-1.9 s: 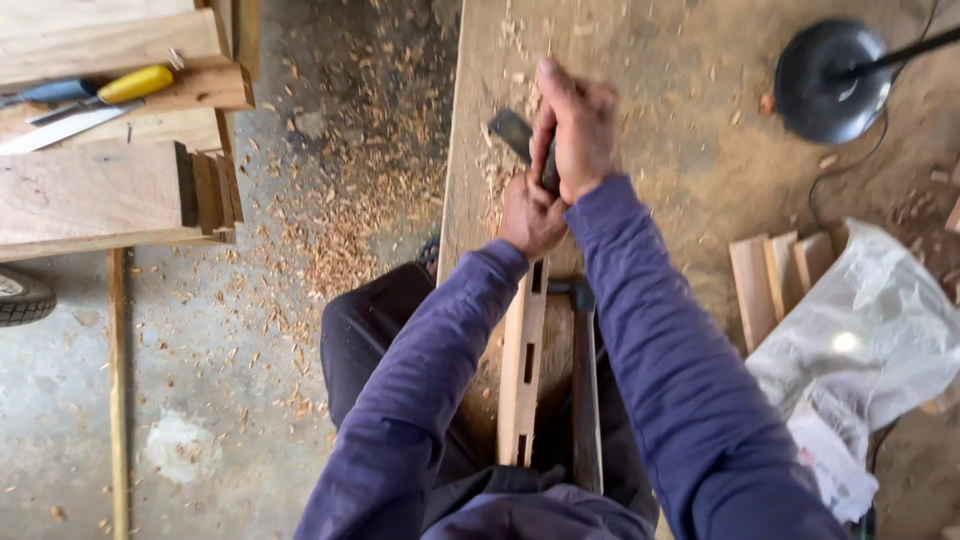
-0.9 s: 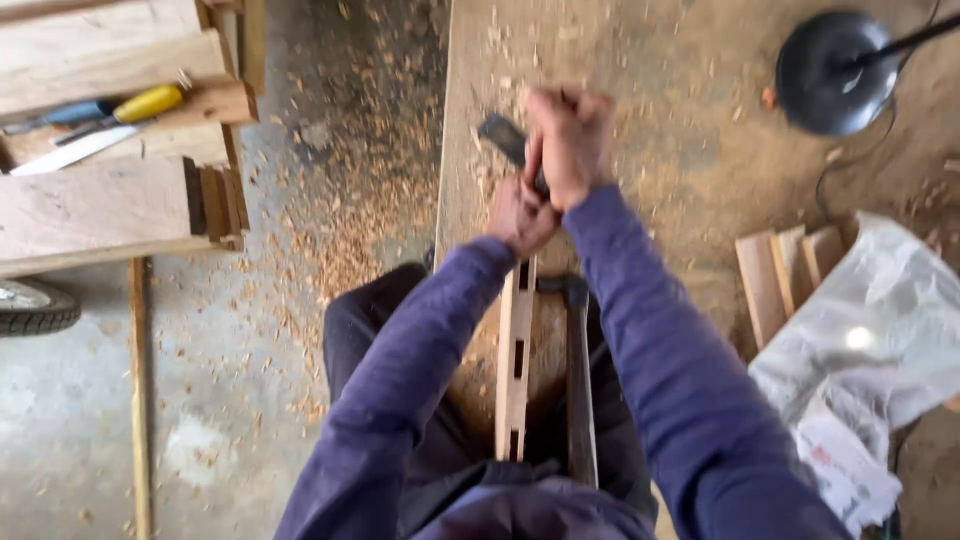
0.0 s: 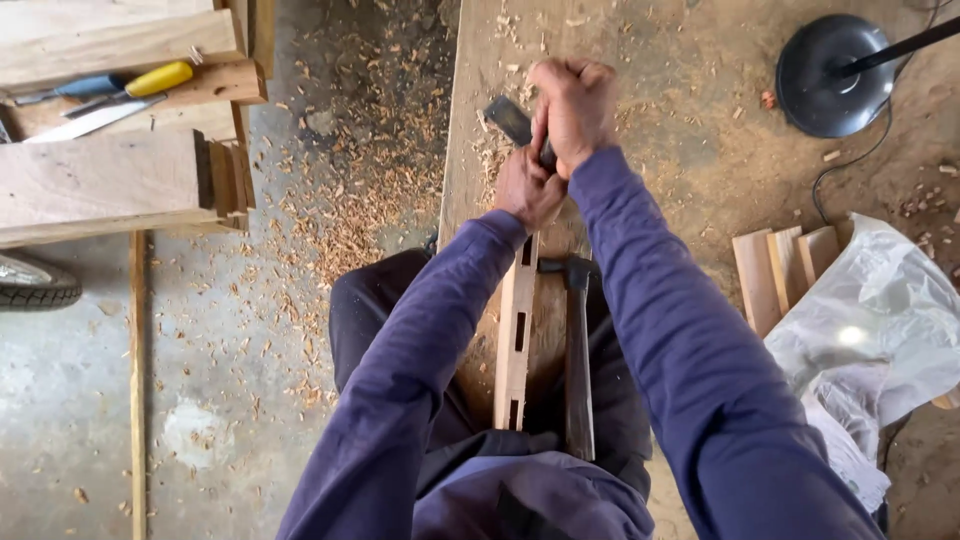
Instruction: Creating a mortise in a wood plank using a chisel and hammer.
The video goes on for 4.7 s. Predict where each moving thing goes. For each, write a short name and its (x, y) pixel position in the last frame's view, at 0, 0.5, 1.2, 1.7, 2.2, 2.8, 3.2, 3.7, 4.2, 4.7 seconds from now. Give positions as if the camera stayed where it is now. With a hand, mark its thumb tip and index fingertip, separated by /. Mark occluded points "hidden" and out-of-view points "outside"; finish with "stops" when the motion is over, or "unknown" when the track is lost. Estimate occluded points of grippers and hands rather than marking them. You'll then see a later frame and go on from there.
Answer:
narrow chisel with red-brown handle: (547, 156) (539, 165) (556, 130) (561, 148) (542, 134) (588, 188) (584, 248) (575, 207) (566, 164) (549, 145)
left hand: (567, 173)/(556, 157) (566, 180)/(547, 124) (567, 160)/(561, 169) (569, 175)/(559, 160) (558, 170)/(553, 181) (597, 221)/(599, 194) (578, 271)/(582, 254) (564, 205)/(577, 159) (573, 201)/(583, 172) (575, 194)/(574, 163)
right hand: (539, 69)/(547, 108) (525, 73)/(534, 117) (566, 15)/(556, 68) (586, 44)/(576, 104) (549, 33)/(539, 94) (640, 92)/(617, 149) (640, 181)/(609, 236) (554, 85)/(538, 143) (594, 58)/(570, 136) (572, 30)/(560, 86)

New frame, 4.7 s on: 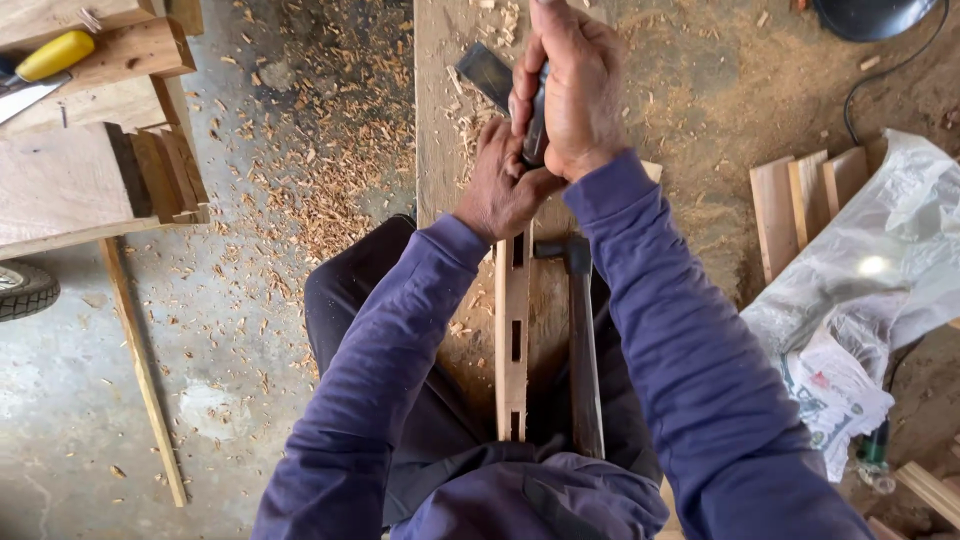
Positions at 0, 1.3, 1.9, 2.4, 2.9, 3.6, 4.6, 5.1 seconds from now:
narrow chisel with red-brown handle: (534, 138) hidden (575, 220) hidden hidden (537, 147) (521, 211) (534, 151)
left hand: (568, 187)/(566, 147) (558, 319)/(588, 280) (571, 235)/(605, 188) (574, 290)/(593, 231) (577, 279)/(594, 227) (581, 176)/(569, 114) (576, 210)/(569, 144) (573, 183)/(554, 121)
right hand: outside/(544, 67) (648, 294)/(596, 322) (609, 132)/(573, 184) (487, 185)/(514, 273) (527, 225)/(546, 259) (510, 10)/(531, 87) (483, 96)/(507, 163) (499, 25)/(513, 91)

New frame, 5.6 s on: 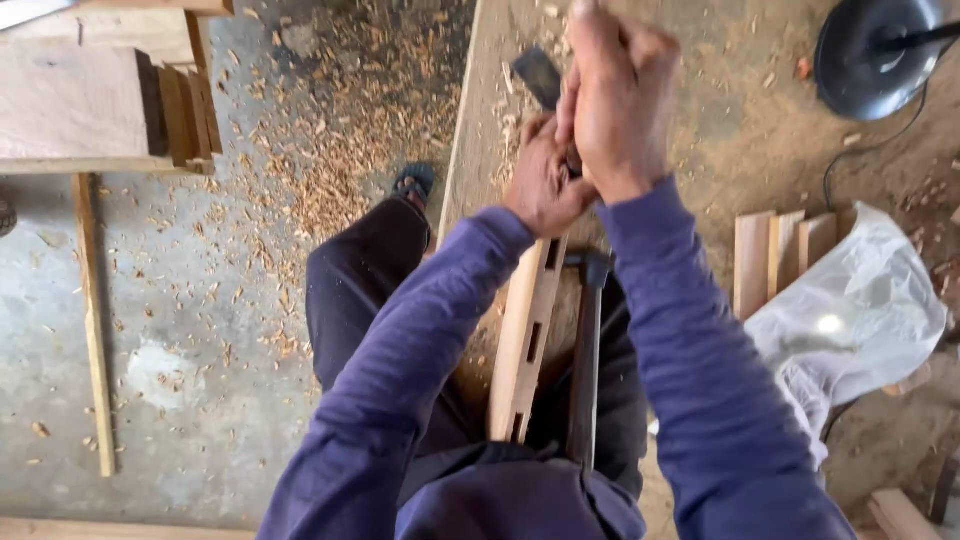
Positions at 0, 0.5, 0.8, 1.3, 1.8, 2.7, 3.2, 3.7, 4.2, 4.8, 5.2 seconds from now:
narrow chisel with red-brown handle: (573, 162) (577, 126) (592, 177) (583, 123) (610, 128) (619, 121) (588, 137) (653, 143) (656, 207) (659, 287) (636, 354)
left hand: (602, 178)/(598, 102) (601, 152)/(586, 153) (611, 183)/(588, 167) (609, 157)/(590, 170) (622, 162)/(603, 151) (633, 162)/(606, 162) (609, 179)/(602, 161) (661, 187)/(649, 167) (606, 276)/(624, 236) (660, 290)/(664, 253) (654, 354)/(663, 314)
right hand: (596, 1)/(578, 79) outside/(583, 65) (623, 69)/(625, 125) outside/(600, 43) outside/(634, 70) outside/(654, 49) outside/(608, 67) outside/(694, 71) (658, 234)/(629, 261) (725, 273)/(694, 301) (709, 435)/(685, 409)

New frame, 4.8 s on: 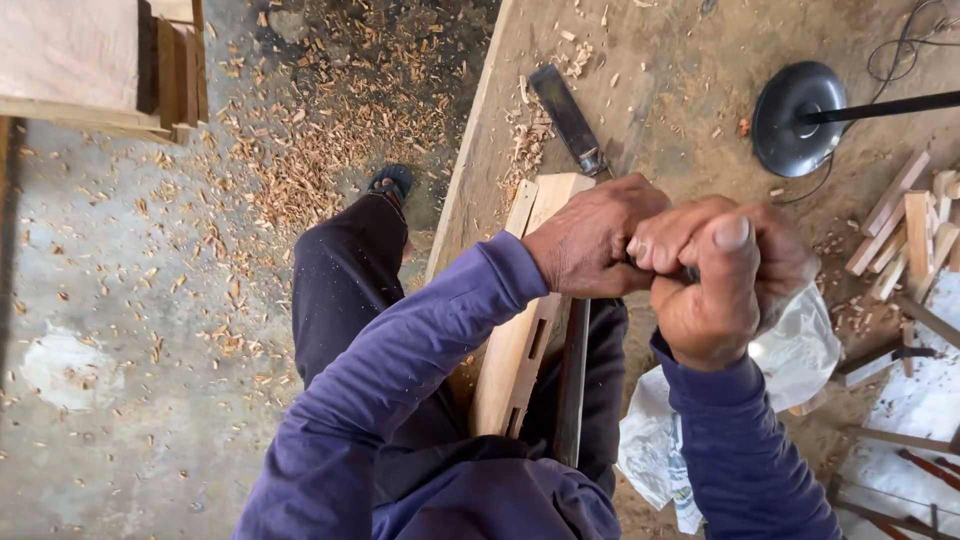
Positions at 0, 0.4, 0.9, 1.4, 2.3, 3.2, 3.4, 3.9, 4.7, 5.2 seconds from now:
narrow chisel with red-brown handle: (660, 267) (637, 331) (584, 398) (574, 367) (555, 316) (543, 319) (543, 319) (544, 304) (550, 324) (546, 302)
left hand: (651, 282)/(656, 248) (644, 342)/(656, 302) (583, 415)/(612, 362) (552, 395)/(543, 330) (556, 320)/(562, 287) (542, 317)/(545, 284) (543, 316)/(545, 284) (540, 301)/(543, 270) (549, 311)/(548, 289) (541, 310)/(547, 284)
right hand: (742, 225)/(702, 267) (723, 379)/(689, 372) (589, 444)/(596, 401) (598, 406)/(564, 390) (569, 318)/(550, 331) (564, 335)/(546, 346) (562, 331)/(543, 346) (561, 319)/(540, 331) (569, 328)/(554, 341) (559, 325)/(542, 345)

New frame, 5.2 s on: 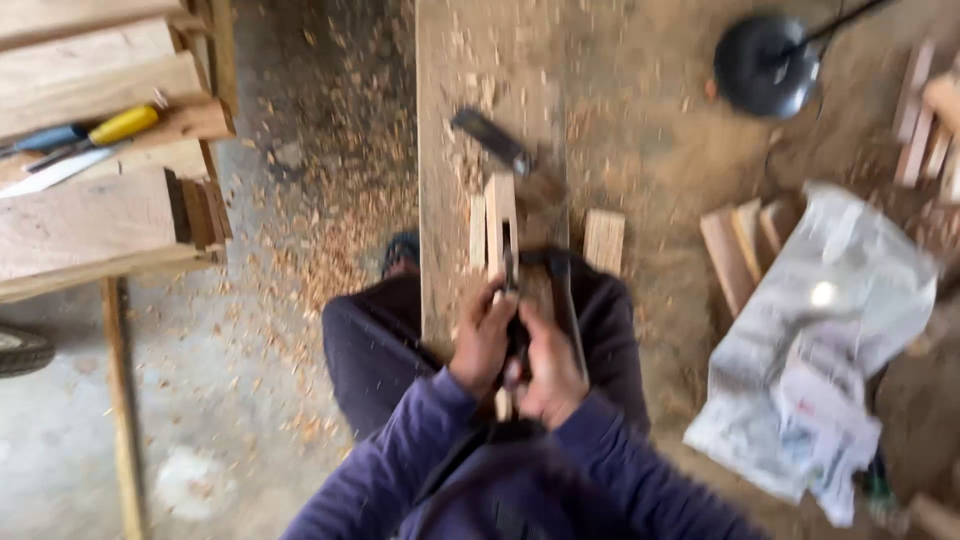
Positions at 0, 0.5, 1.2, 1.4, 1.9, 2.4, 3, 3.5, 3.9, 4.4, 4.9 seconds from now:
narrow chisel with red-brown handle: (511, 300) (528, 307) (541, 328) (533, 323) (524, 309) (534, 327) (564, 328) (619, 273) (631, 224) (665, 230) (679, 216)
left hand: (511, 309)/(512, 287) (526, 303)/(522, 284) (541, 337)/(531, 298) (536, 331)/(529, 299) (522, 301)/(523, 279) (531, 335)/(528, 302) (531, 359)/(524, 309) (397, 305)/(343, 301) (392, 297)/(353, 300) (396, 304)/(361, 309) (397, 304)/(361, 309)
right hand: (528, 315)/(518, 337) (544, 308)/(533, 325) (564, 342)/(542, 331) (554, 340)/(538, 359) (538, 309)/(518, 328) (554, 345)/(534, 330) (571, 353)/(554, 343) (626, 299)/(635, 267) (640, 241)/(644, 212) (590, 228)/(602, 238) (607, 220)/(612, 226)

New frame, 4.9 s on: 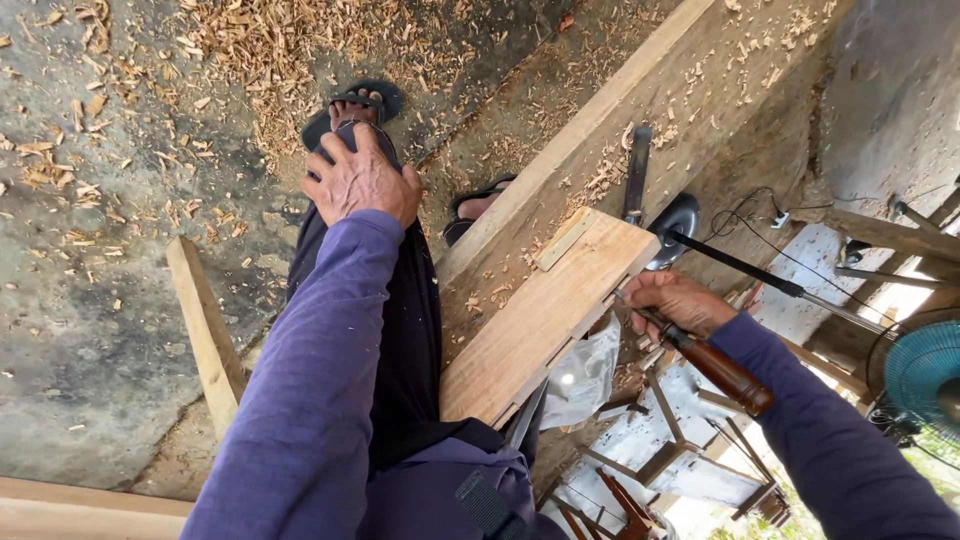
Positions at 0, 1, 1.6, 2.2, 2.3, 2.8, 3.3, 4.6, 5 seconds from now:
narrow chisel with red-brown handle: (686, 345) (675, 354) (583, 418) (536, 407) (529, 411) (532, 398) (520, 384) (595, 413) (623, 426)
wood plank with mortise slots: (547, 316) (547, 316) (547, 316) (559, 254) (572, 245) (724, 272) (756, 177) (557, 363) (532, 376)
left hand: (408, 178)/(361, 137) (405, 168)/(354, 128) (431, 159)/(380, 109) (518, 301)/(515, 262) (538, 275)/(539, 253) (611, 337)/(594, 288) (705, 167)/(675, 169) (466, 324)/(506, 271) (342, 367)/(369, 297)
right hand: (632, 298)/(628, 304) (624, 301)/(617, 304) (595, 370)/(582, 376) (530, 363)/(530, 355) (526, 360)/(526, 355) (528, 360)/(520, 350) (498, 379)/(505, 387) (603, 390)/(624, 336) (633, 411)/(630, 376)

